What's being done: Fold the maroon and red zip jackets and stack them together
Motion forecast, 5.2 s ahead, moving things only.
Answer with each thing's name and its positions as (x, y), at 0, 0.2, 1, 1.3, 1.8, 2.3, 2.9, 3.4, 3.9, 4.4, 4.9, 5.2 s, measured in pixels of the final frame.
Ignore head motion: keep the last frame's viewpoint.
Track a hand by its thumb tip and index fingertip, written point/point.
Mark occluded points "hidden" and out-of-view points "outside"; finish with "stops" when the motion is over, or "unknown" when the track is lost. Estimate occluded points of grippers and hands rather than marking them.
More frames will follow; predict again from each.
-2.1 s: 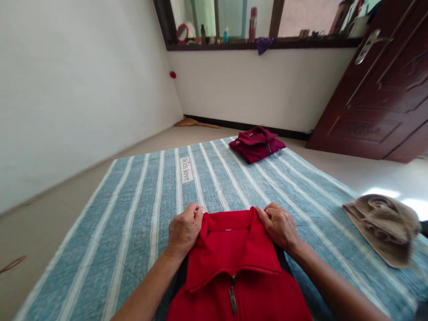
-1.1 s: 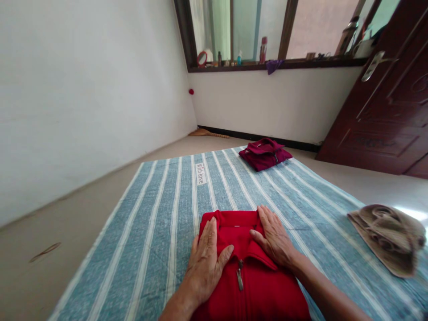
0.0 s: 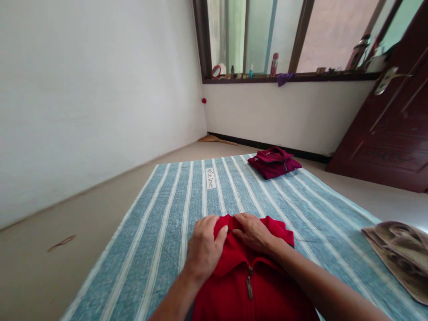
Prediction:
red zip jacket: (247, 276) (248, 275) (245, 266) (246, 267) (247, 269) (248, 271) stops
left hand: (223, 231)/(222, 222) (228, 223)/(230, 218) (224, 212)/(227, 215) (224, 210)/(228, 215) (226, 211)/(229, 215) (226, 212)/(227, 214) (224, 209)/(226, 215) (223, 207)/(226, 213) (227, 214)/(230, 213) (230, 212)/(231, 212) (250, 226)/(254, 231) (250, 221)/(255, 223)
right hand: (234, 231)/(233, 227) (233, 227)/(232, 226) (228, 221)/(232, 221) (229, 218)/(235, 222) (228, 216)/(240, 223) (235, 217)/(247, 219) (244, 227)/(253, 224) (247, 223)/(251, 221) (247, 221)/(251, 221) (256, 210)/(259, 211) (287, 228)/(285, 229) (282, 227)/(280, 229)

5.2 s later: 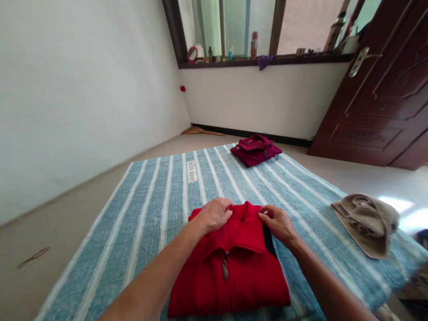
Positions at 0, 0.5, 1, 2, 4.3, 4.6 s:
red zip jacket: (228, 259) (229, 258) (233, 251) (236, 250) (241, 203) (252, 152)
left hand: (227, 212)/(232, 213) (189, 250)/(188, 251) (201, 253)/(199, 251) (195, 251)/(197, 254) (217, 204)/(215, 193) (235, 151)/(234, 145)
right hand: (259, 213)/(258, 215) (265, 235)/(263, 237) (263, 238)/(267, 243) (265, 241)/(268, 242) (277, 191)/(272, 189) (274, 141)/(272, 138)

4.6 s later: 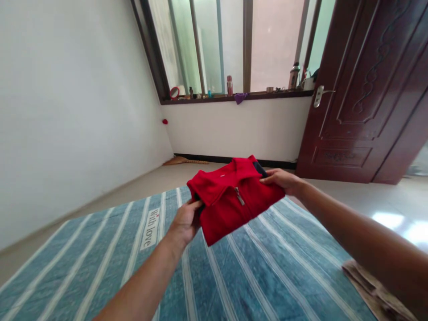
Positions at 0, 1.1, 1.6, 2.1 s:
red zip jacket: (234, 196) (237, 180) (234, 186) (234, 186)
left hand: (209, 202)/(208, 193) (220, 192)/(221, 195) outside unknown
right hand: (259, 184)/(255, 179) (247, 176)/(250, 178) (233, 239)/(233, 235) unknown

